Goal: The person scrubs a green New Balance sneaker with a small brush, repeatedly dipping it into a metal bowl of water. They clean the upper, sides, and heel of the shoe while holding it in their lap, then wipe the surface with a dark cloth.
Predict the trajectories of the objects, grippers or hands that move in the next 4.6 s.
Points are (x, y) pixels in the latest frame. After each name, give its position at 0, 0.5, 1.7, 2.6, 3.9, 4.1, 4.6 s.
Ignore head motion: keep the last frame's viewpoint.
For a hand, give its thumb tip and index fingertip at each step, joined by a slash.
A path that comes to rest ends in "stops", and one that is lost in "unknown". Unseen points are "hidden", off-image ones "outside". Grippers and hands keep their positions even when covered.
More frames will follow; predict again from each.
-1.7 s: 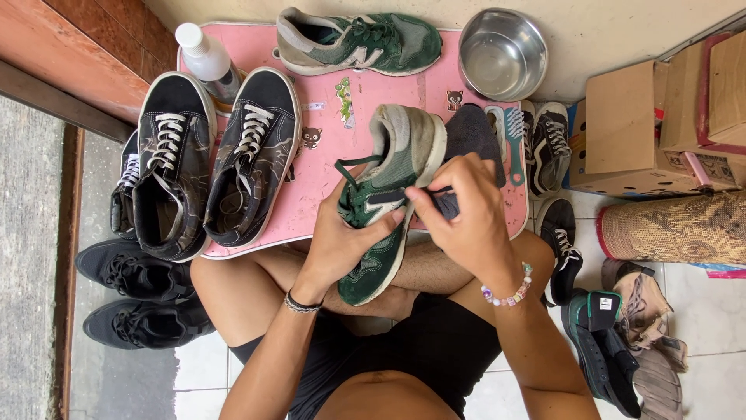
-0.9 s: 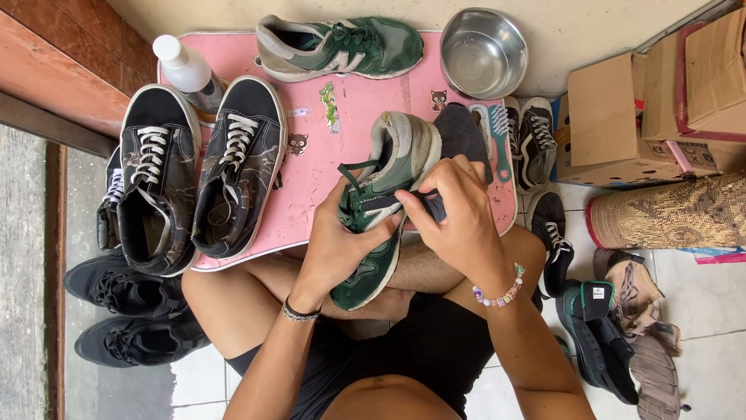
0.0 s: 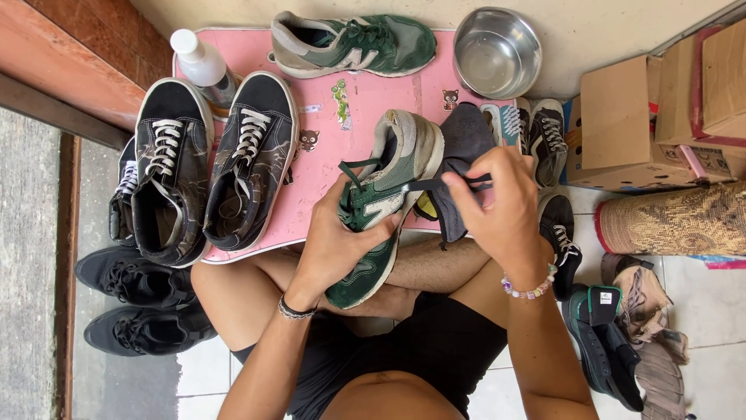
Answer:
green New Balance sneaker: (379, 205) (375, 204) (358, 219) (358, 217) (379, 220) stops
small black toothbrush: (449, 182) (437, 198) (516, 53) (503, 56) (413, 210) (403, 216) (403, 215)
left hand: (404, 225)/(374, 168) (387, 217)/(377, 186) (354, 230)/(355, 210) (371, 235)/(368, 209) (403, 242)/(375, 185) stops
right hand: (446, 177)/(470, 181) (431, 188)/(454, 197) (522, 54)/(530, 50) (506, 59)/(514, 54) (421, 212)/(420, 213) (408, 221)/(413, 223) (412, 218)/(415, 222)

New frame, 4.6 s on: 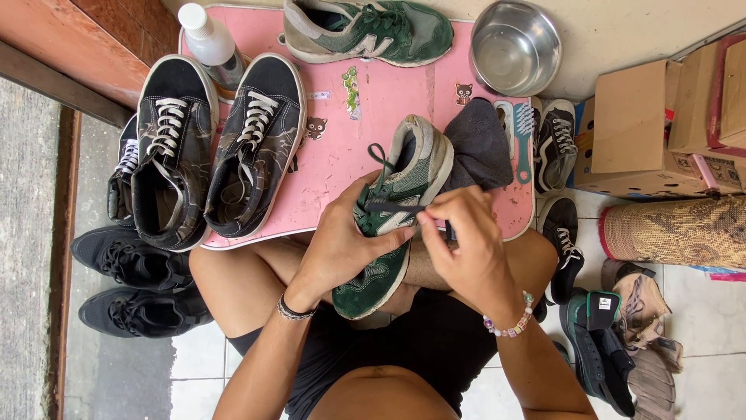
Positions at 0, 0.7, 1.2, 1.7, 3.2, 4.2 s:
small black toothbrush: (415, 210) (429, 202) (438, 201) (433, 201) (438, 191) (520, 50)
right hand: (424, 213)/(427, 218) (438, 205)/(442, 211) (447, 205)/(452, 211) (438, 206)/(444, 211) (447, 194)/(449, 202) (524, 51)/(525, 49)

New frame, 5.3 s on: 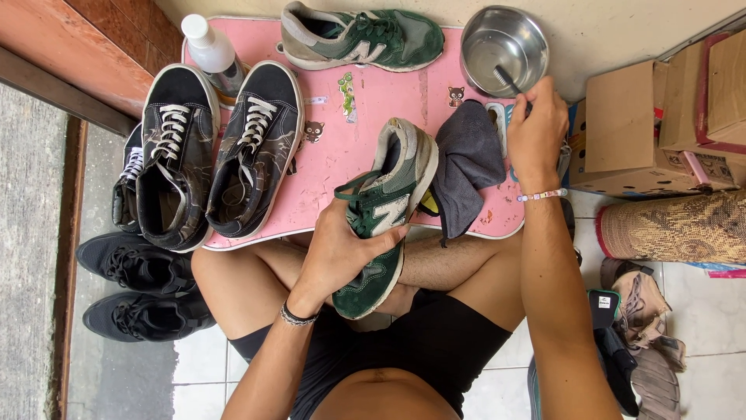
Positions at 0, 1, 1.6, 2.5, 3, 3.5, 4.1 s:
small black toothbrush: (520, 94) (425, 208) (417, 210) (432, 215) (428, 221) (417, 227) (423, 218)
left hand: (403, 236)/(379, 188) (411, 224)/(365, 165) (412, 222)/(364, 164) (421, 230)/(383, 181) (418, 229)/(380, 177) (416, 231)/(378, 173) (415, 231)/(376, 180)
right hand: (523, 100)/(529, 102) (429, 212)/(433, 221) (424, 215)/(426, 223) (438, 218)/(445, 230) (434, 225)/(440, 236) (420, 230)/(426, 240) (427, 223)/(433, 235)

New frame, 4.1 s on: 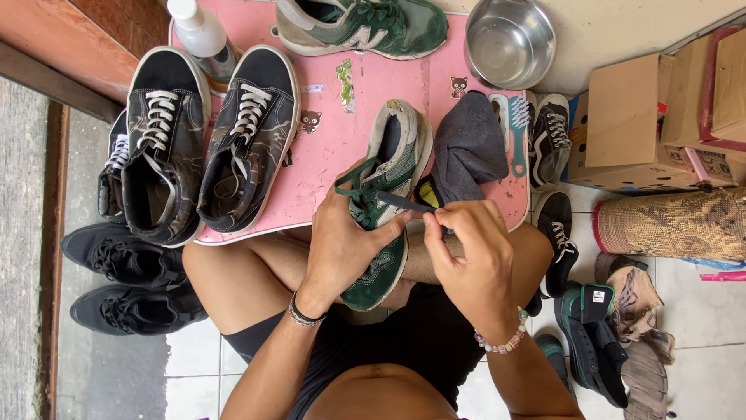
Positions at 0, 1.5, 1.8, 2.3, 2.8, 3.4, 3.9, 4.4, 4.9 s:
green New Balance sneaker: (384, 203) (368, 236) (363, 233) (360, 233) (362, 233) (364, 233) (358, 231) (363, 231) (374, 226)
small black toothbrush: (424, 209) (508, 39) (506, 44) (508, 45) (507, 46) (507, 46) (509, 43) (518, 85) (432, 198)
left hand: (416, 221)/(375, 168) (374, 250)/(376, 236) (371, 245)/(372, 228) (370, 244)/(369, 228) (371, 245)/(371, 230) (372, 244)/(372, 229) (367, 243)/(367, 223) (378, 249)/(369, 222) (386, 247)/(378, 216)
right hand: (428, 214)/(434, 226) (516, 47)/(518, 30) (515, 54)/(515, 37) (515, 56)/(513, 39) (514, 57)/(511, 40) (515, 55)/(510, 40) (516, 52)/(515, 38) (527, 95)/(529, 89) (444, 203)/(443, 206)

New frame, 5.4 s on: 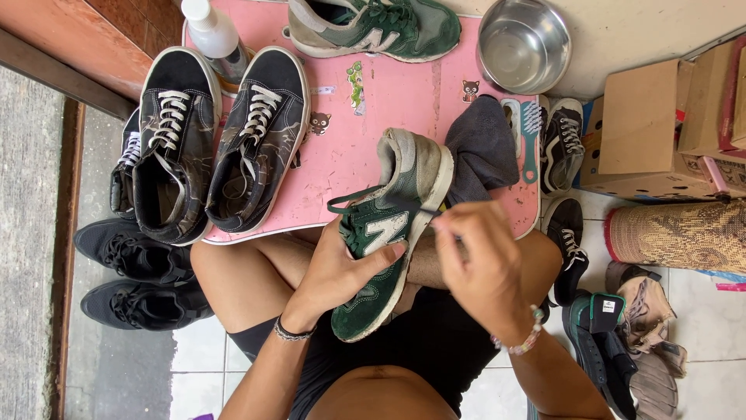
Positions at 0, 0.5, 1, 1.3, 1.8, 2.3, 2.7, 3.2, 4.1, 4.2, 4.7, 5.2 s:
green New Balance sneaker: (387, 231) (390, 235) (391, 234) (392, 236) (390, 235) (393, 236) (393, 237) (395, 234) (398, 240) stops
small black toothbrush: (429, 210) (427, 217) (430, 218) (433, 216) (438, 216) (455, 204) (450, 219) (469, 204) (443, 216) (447, 211) stops
left hand: (399, 256)/(394, 222) (401, 258)/(396, 224) (399, 266)/(398, 230) (401, 263)/(397, 227) (408, 259)/(396, 215) (411, 262)/(392, 208) (413, 264)/(396, 213) (414, 258)/(393, 209) (405, 270)/(404, 234) (408, 272)/(411, 238) (411, 274)/(414, 246) (413, 274)/(416, 244)
right hand: (440, 220)/(438, 227) (439, 224)/(438, 231) (435, 221)/(442, 232) (444, 222)/(446, 233) (449, 222)/(452, 233) (468, 207)/(473, 220) (465, 221)/(466, 234) (479, 207)/(484, 219) (461, 220)/(461, 230) (460, 216)/(463, 221) stops

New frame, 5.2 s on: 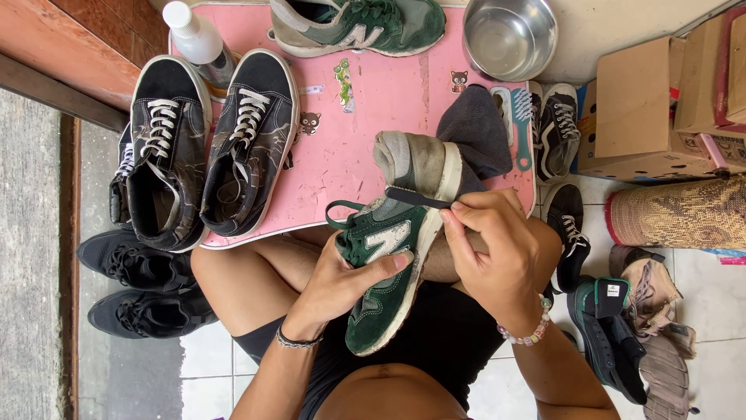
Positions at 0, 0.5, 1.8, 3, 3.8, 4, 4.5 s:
green New Balance sneaker: (392, 238) (373, 233) (383, 238) (394, 233) (406, 222) (408, 227) (414, 244)
small black toothbrush: (434, 202) (497, 164) (437, 243) (458, 220) (470, 214) (468, 211) (463, 214)
dark grey cloth: (474, 146) (467, 156) (432, 185) (472, 158) stops
left hand: (404, 270)/(406, 240) (385, 255)/(380, 231) (397, 258)/(395, 221) (406, 265)/(401, 226) (335, 224)/(327, 209) (348, 227)/(355, 212) (388, 246)/(394, 243)
right hand: (445, 206)/(451, 211) (469, 166)/(495, 161) (401, 217)/(394, 212) (432, 228)/(429, 173) (431, 212)/(437, 159) (434, 218)/(437, 168) (432, 234)/(429, 183)

